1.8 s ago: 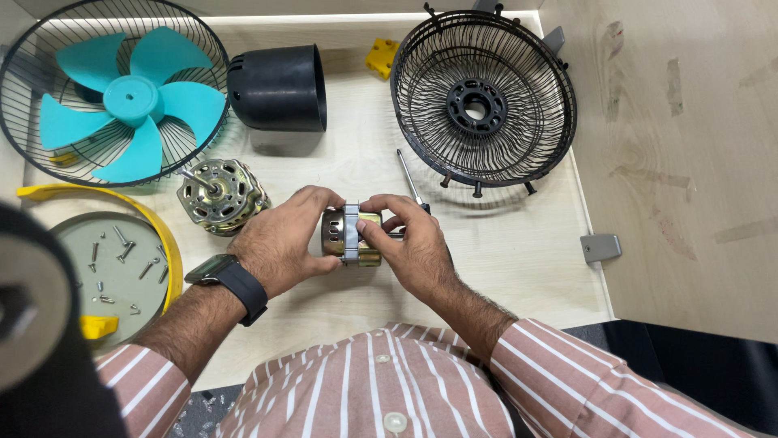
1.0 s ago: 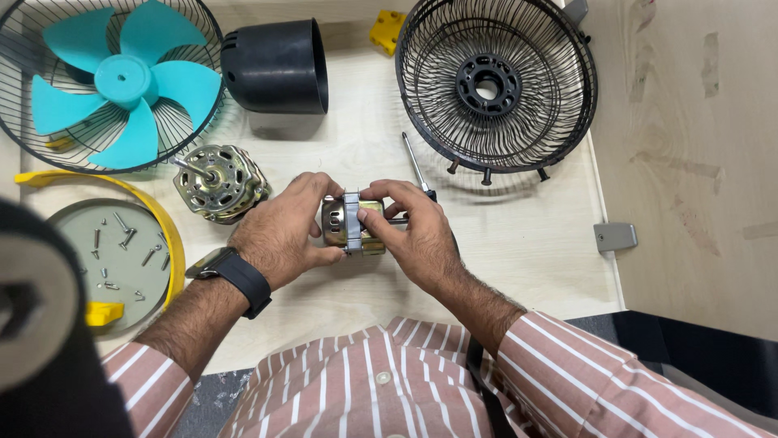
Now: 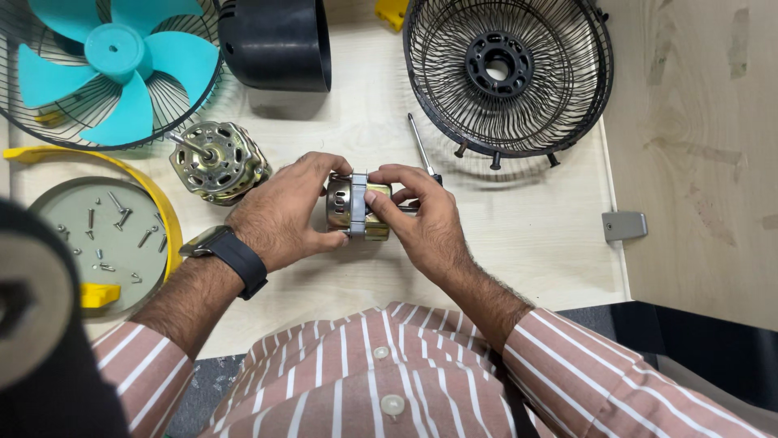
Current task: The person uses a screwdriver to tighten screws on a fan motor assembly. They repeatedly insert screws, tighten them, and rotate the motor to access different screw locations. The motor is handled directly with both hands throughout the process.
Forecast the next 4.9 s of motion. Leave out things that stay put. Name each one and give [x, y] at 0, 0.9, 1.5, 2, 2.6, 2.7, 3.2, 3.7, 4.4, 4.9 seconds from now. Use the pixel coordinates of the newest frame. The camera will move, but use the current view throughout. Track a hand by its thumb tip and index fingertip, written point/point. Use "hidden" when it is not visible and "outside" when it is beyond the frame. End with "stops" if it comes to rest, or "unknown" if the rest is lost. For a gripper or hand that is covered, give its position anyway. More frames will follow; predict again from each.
brass and silver fan motor: [359, 206] [342, 194] [333, 185] [336, 188] [334, 183] stops
black-handled screwdriver: [429, 168] [429, 176] [415, 187] [420, 187] [422, 185] [422, 185] [420, 184] [419, 180] [419, 176] [414, 175]
left hand: [342, 243]/[346, 166] [324, 229]/[326, 158] [313, 218]/[324, 144] [314, 221]/[326, 153] [346, 225]/[323, 143] [345, 223]/[323, 144] [344, 227]/[325, 149] [342, 224]/[327, 148] [338, 221]/[324, 142] [334, 219]/[315, 159]
right hand: [369, 199]/[370, 181] [430, 208]/[448, 173] [421, 197]/[425, 180] [425, 202]/[429, 181] [428, 204]/[429, 176] [427, 206]/[430, 178] [428, 199]/[427, 176] [435, 199]/[436, 169] [445, 191]/[450, 166] [433, 193]/[436, 164]

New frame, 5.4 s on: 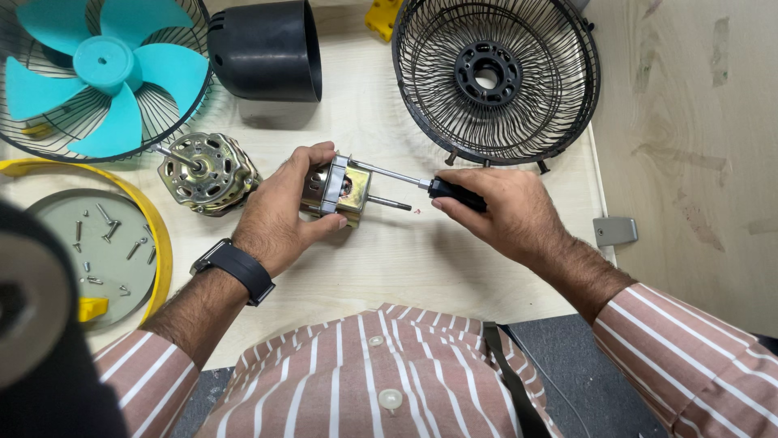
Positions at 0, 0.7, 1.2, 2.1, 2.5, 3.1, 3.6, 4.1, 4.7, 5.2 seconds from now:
brass and silver fan motor: [337, 189] [340, 188] [337, 184] [336, 184] [339, 184] [342, 189] [345, 188] [344, 188] [346, 195] [352, 205]
black-handled screwdriver: [423, 184] [428, 178] [424, 176] [420, 180] [423, 174] [427, 184] [430, 182] [442, 206] [446, 187] [444, 179]
left hand: [344, 222]/[328, 156] [343, 222]/[331, 154] [342, 219]/[327, 150] [340, 224]/[336, 138] [341, 222]/[330, 139] [344, 225]/[342, 140] [347, 225]/[345, 139] [350, 226]/[339, 146] [358, 232]/[335, 162] [358, 235]/[342, 172]
right hand: [439, 205]/[443, 178] [445, 197]/[450, 173] [443, 195]/[449, 176] [440, 198]/[446, 178] [439, 185]/[445, 181] [449, 208]/[455, 184] [446, 189]/[459, 210] [456, 223]/[460, 236] [432, 235]/[463, 195] [358, 268]/[381, 169]

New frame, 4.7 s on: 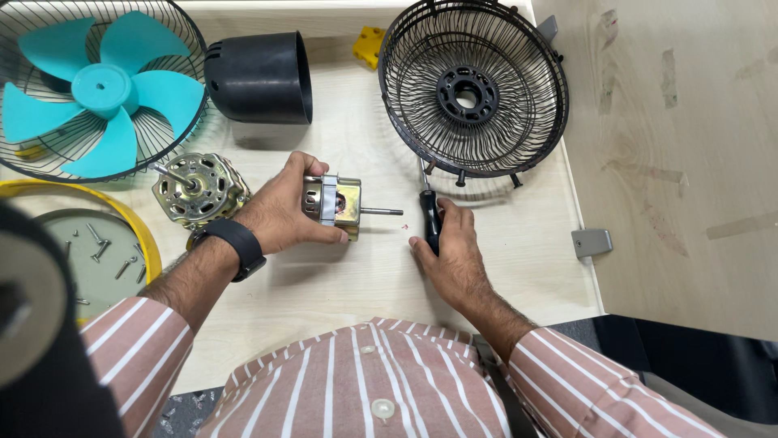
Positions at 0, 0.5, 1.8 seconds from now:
left hand: [343, 241]/[319, 173] [343, 244]/[327, 182] [328, 232]/[313, 190]
right hand: [416, 241]/[446, 202] [342, 276]/[361, 179] [354, 255]/[354, 177]

